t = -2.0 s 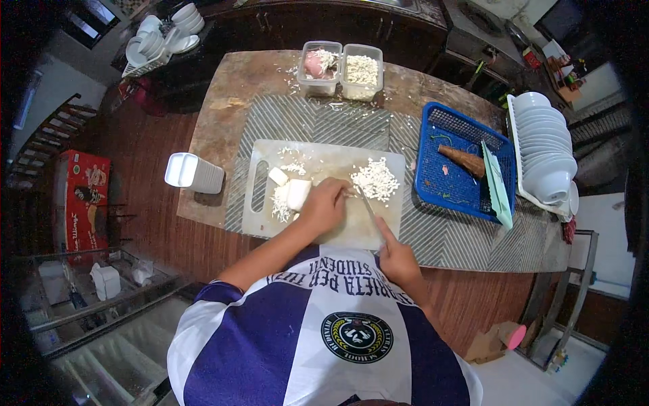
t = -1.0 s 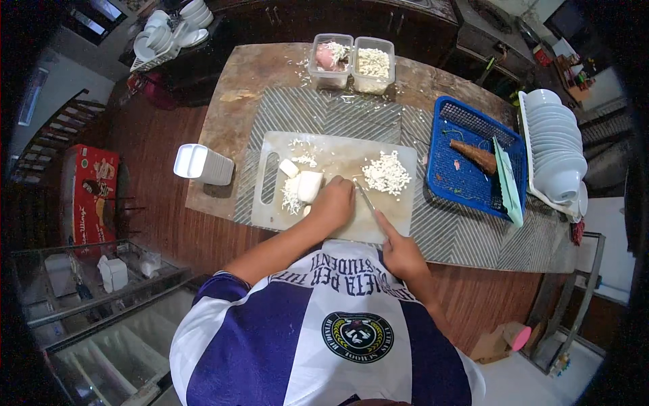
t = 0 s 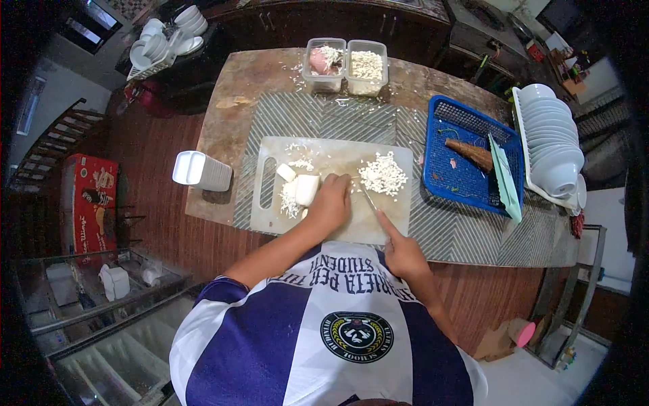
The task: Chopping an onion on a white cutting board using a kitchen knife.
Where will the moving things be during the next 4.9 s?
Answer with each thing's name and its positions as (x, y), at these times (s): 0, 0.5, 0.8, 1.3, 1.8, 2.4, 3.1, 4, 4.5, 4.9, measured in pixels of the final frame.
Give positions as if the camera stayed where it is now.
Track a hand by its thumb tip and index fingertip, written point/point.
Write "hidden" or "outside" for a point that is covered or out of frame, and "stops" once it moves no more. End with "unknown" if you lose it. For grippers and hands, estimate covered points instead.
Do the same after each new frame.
kitchen knife: (373, 206) (370, 205) (368, 205) (370, 205) (368, 204) (347, 219) (370, 213) (373, 205) stops
round white onion chunk: (305, 213) (305, 213) (305, 213) (305, 213) (308, 214) (311, 215) (317, 225) (352, 210) (353, 202) (353, 202)
left hand: (346, 192)/(347, 185) (346, 191)/(345, 187) (347, 190)/(345, 189) (344, 190)/(344, 186) (321, 204)/(326, 195) (303, 221)/(296, 222) (321, 231)/(308, 223) (350, 221)/(348, 201) (355, 212)/(350, 193) (355, 210)/(350, 192)
right hand: (388, 244)/(381, 210) (384, 244)/(376, 211) (385, 244)/(374, 209) (387, 243)/(376, 211) (384, 237)/(375, 209) (373, 247)/(357, 221) (380, 241)/(377, 216) (380, 229)/(379, 207) stops

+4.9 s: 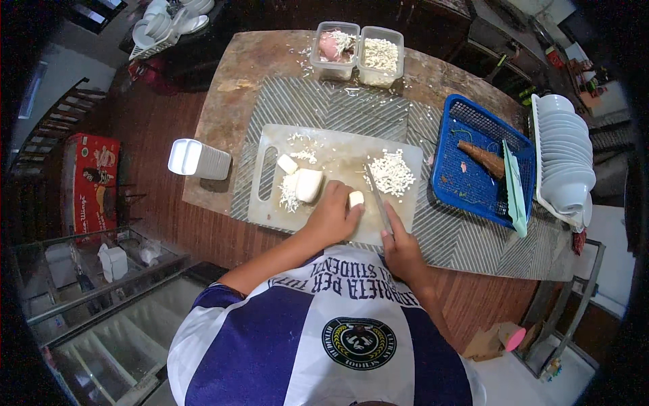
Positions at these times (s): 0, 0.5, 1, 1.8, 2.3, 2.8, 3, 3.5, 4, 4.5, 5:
kitchen knife: (380, 204) (367, 201) (385, 214) (438, 224) (436, 219) (379, 203) (370, 194) (361, 194) (368, 197) (365, 206) (365, 205)
round white onion chunk: (356, 199) (352, 194) (420, 229) (438, 233) (433, 233) (362, 217) (362, 206) (356, 198) (359, 199) stops
left hand: (358, 208)/(354, 189) (354, 200)/(345, 194) (357, 209)/(355, 202) (399, 242)/(403, 232) (422, 241)/(431, 220) (361, 227)/(361, 201) (360, 215)/(359, 187) (358, 208)/(352, 190) (358, 210)/(353, 193) (357, 210)/(354, 195) (354, 216)/(356, 199)
right hand: (384, 234)/(387, 204) (374, 240)/(375, 207) (386, 258)/(389, 228) (429, 246)/(441, 232) (428, 243)/(440, 226) (389, 226)/(387, 210) (381, 221)/(377, 201) (369, 217)/(366, 195) (377, 236)/(377, 200) (377, 260)/(376, 214) (375, 257)/(375, 213)

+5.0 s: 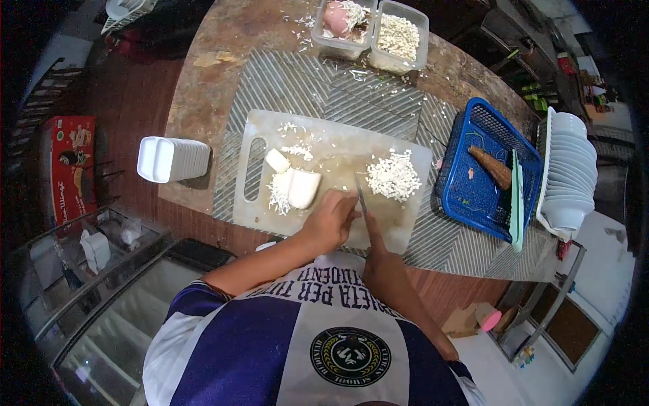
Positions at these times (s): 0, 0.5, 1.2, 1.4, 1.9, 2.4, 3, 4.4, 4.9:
left hand: (350, 217)/(354, 200) (349, 212)/(351, 197) (354, 214)/(357, 199) (354, 218)/(356, 201) (355, 209)/(355, 189) (358, 213)/(361, 193) (351, 211)/(346, 185) (353, 214)/(357, 189) (356, 210)/(350, 188)
right hand: (371, 262)/(374, 216) (364, 247)/(369, 202) (365, 251)/(369, 206) (354, 239)/(368, 196) (358, 235)/(377, 197) (371, 240)/(380, 207) (377, 237)/(384, 205) stops

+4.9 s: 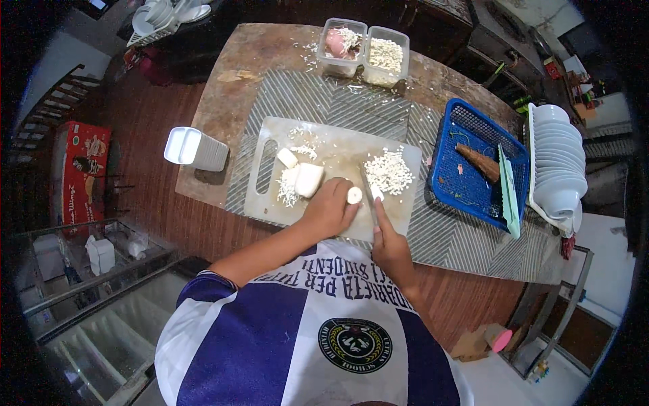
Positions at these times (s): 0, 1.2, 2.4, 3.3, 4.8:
kitchen knife: (370, 200) (364, 198) (361, 203) (360, 202) (361, 210)
left hand: (356, 206)/(350, 186) (356, 201)/(352, 190) (353, 202)/(350, 199) stops
right hand: (376, 230)/(379, 200) (369, 241)/(372, 202) (361, 245)/(366, 210) (358, 243)/(367, 207) (363, 236)/(362, 252)

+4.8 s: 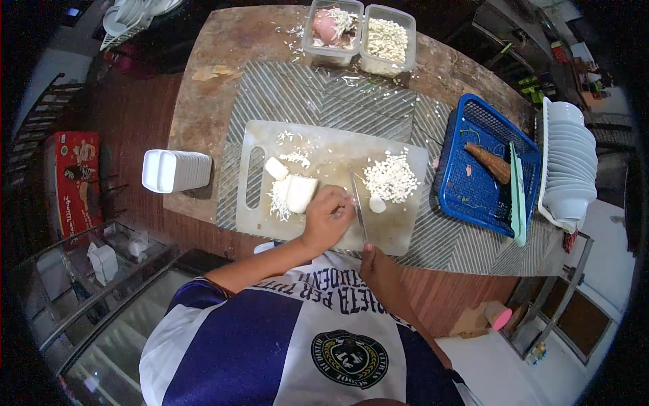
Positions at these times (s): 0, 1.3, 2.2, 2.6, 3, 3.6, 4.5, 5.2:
kitchen knife: (361, 216) (361, 214) (363, 217) (363, 211) (372, 209) (369, 212) (357, 204) (356, 202)
round white onion chunk: (351, 199) (354, 197) (356, 203) (361, 202) (366, 202) (361, 208) (353, 206) (356, 201)
left hand: (350, 205)/(346, 207) (351, 200)/(347, 201) (354, 207)/(349, 210) (349, 204)/(347, 202) (356, 209)/(356, 198) (343, 206)/(341, 194) (345, 216)/(340, 213) (347, 225)/(338, 229)
right hand: (364, 246)/(363, 259) (362, 234)/(359, 249) (365, 239)/(363, 253) (368, 234)/(366, 250) (378, 235)/(372, 251) (375, 236)/(373, 245) (361, 255)/(367, 210) (359, 254)/(361, 208)

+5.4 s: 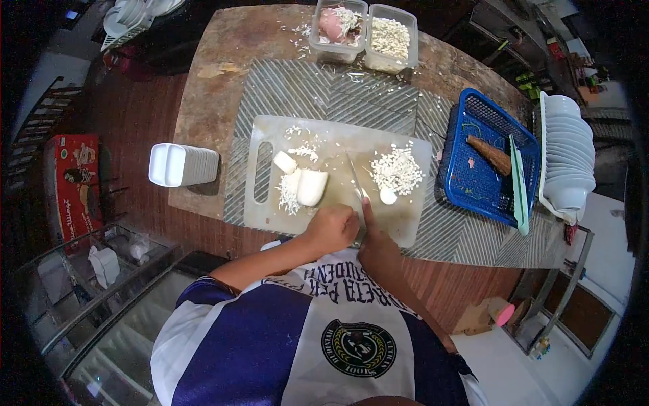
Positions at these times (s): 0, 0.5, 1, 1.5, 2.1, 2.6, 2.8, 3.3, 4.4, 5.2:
kitchen knife: (361, 195) (362, 191) (360, 191) (360, 190) (361, 189) (359, 188) (357, 187) (366, 197) (395, 189) (373, 195)
round white onion chunk: (362, 194) (365, 195) hidden hidden hidden (377, 186) (377, 186) (377, 186) (377, 187) (365, 193)
left hand: (355, 220)/(346, 224) (356, 198)/(362, 183) (357, 203)/(363, 188) (356, 209)/(362, 189) (354, 207)/(362, 186) (353, 206)/(359, 184) (349, 207)/(358, 185) (340, 207)/(347, 176) (371, 192)/(369, 174) (367, 201)/(359, 183)
right hand: (367, 245)/(367, 201) (368, 245)/(368, 199) (367, 245)/(369, 199) (363, 241)/(367, 196) (362, 236)/(367, 194) (363, 234)/(366, 192) (362, 235)/(364, 194) (369, 224)/(388, 192) (390, 219)/(408, 194) (377, 228)/(383, 197)

